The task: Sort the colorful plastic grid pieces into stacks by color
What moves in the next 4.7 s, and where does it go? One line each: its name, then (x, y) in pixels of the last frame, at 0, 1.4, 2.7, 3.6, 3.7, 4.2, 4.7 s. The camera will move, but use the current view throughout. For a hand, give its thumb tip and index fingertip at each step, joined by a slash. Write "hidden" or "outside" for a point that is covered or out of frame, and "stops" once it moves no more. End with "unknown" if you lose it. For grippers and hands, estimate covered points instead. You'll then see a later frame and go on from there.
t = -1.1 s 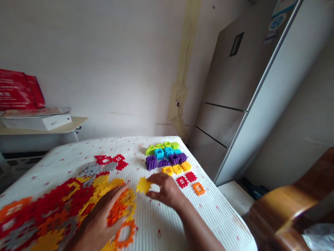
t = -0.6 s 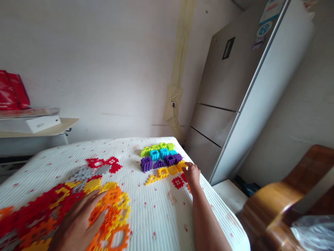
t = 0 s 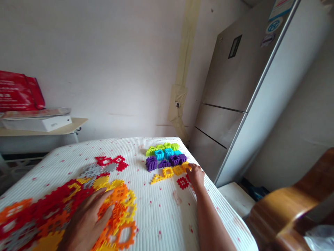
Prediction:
solid yellow grid piece: (101, 183) (103, 179) (137, 185) (187, 165) (186, 165) (186, 165) (183, 167)
left hand: (109, 203)/(112, 192) (105, 179)/(104, 174) (120, 196)/(122, 191) (122, 204)/(127, 201) (122, 204)/(127, 201) (120, 205)/(126, 202) (121, 176)/(120, 173)
right hand: (188, 168)/(188, 165) (180, 166)/(179, 165) (139, 195)/(142, 181) (189, 168)/(189, 164) (189, 168)/(189, 164) (188, 167)/(189, 163) (182, 165)/(182, 162)

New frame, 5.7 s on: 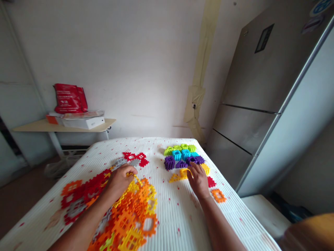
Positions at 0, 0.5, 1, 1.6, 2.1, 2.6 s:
solid yellow grid piece: (132, 176) (147, 197) (153, 190) (205, 167) stops
left hand: (132, 174)/(136, 175) (138, 198)/(146, 197) (138, 199)/(147, 192) (140, 200)/(147, 195) (140, 201)/(147, 197) (137, 198)/(144, 192)
right hand: (189, 170)/(186, 168) (149, 211)/(150, 193) (155, 200)/(156, 187) (205, 169)/(208, 166) stops

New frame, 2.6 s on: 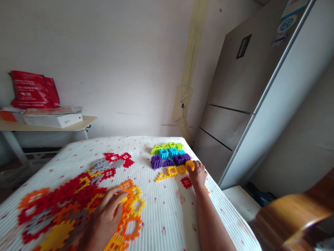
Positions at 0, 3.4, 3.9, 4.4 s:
left hand: (119, 202)/(127, 194) (110, 189)/(116, 189) (112, 194)/(118, 183) (112, 193)/(119, 180)
right hand: (190, 165)/(193, 162) (182, 164)/(181, 161) (183, 164)/(181, 162) (189, 163)/(187, 161)

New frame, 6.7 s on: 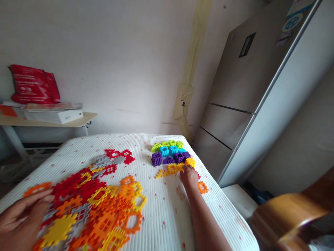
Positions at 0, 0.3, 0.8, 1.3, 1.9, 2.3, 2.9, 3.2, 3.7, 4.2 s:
yellow four-pane window piece: (126, 191) (126, 191) (126, 191) (130, 186) (135, 180) (127, 183) (126, 186) (115, 181) (130, 188) (131, 188)
right hand: (184, 172)/(183, 170) (184, 171)/(182, 171) (183, 168)/(181, 166) (177, 167)/(175, 167) (167, 171)/(165, 175) (153, 181)/(151, 178) (140, 195)/(138, 185) (132, 207)/(130, 202) (133, 202)/(135, 183) (134, 199)/(137, 182)

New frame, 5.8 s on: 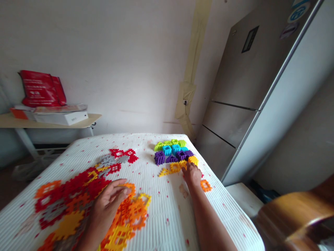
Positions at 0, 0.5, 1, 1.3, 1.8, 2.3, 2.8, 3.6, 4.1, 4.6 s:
yellow open square frame piece: (91, 176) (91, 176) (91, 176) (91, 176) (91, 176) (91, 176) (90, 176) (97, 168) (103, 187) (123, 193)
left hand: (128, 188)/(125, 182) (127, 188)/(125, 182) (127, 188)/(125, 182) (125, 188)/(123, 181) (68, 179)/(71, 177) (71, 191)/(78, 186) (86, 175)/(91, 172) (99, 172)/(103, 161) (92, 189)/(101, 180) (116, 207)/(116, 198)
right hand: (184, 168)/(187, 167) (185, 167)/(186, 167) (184, 167)/(186, 167) (184, 166)/(186, 165) (181, 164)/(181, 163) (162, 177)/(162, 181) (162, 177)/(161, 180) (162, 177)/(162, 181) (161, 177)/(161, 182) (135, 196)/(134, 193)

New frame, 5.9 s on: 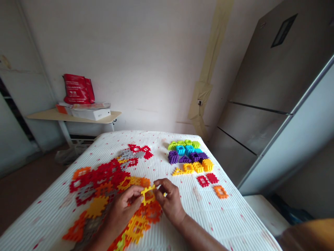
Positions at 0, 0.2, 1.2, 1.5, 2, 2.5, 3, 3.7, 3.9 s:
yellow open square frame piece: (149, 195) (144, 188) (145, 187) (150, 182) (210, 157) (216, 158) (217, 158) (212, 159) (212, 159)
left hand: (142, 196)/(143, 192) (139, 191)/(137, 187) (139, 190)/(137, 192) (139, 190)/(138, 190) (139, 193)/(138, 193) (140, 193)/(140, 194) stops
right hand: (155, 191)/(153, 187) (150, 199)/(153, 182) (147, 201)/(151, 181) (154, 192)/(156, 178) (211, 161)/(214, 158) (216, 161)/(218, 159) (216, 161)/(218, 159) (212, 162)/(214, 160) (212, 162)/(213, 160)

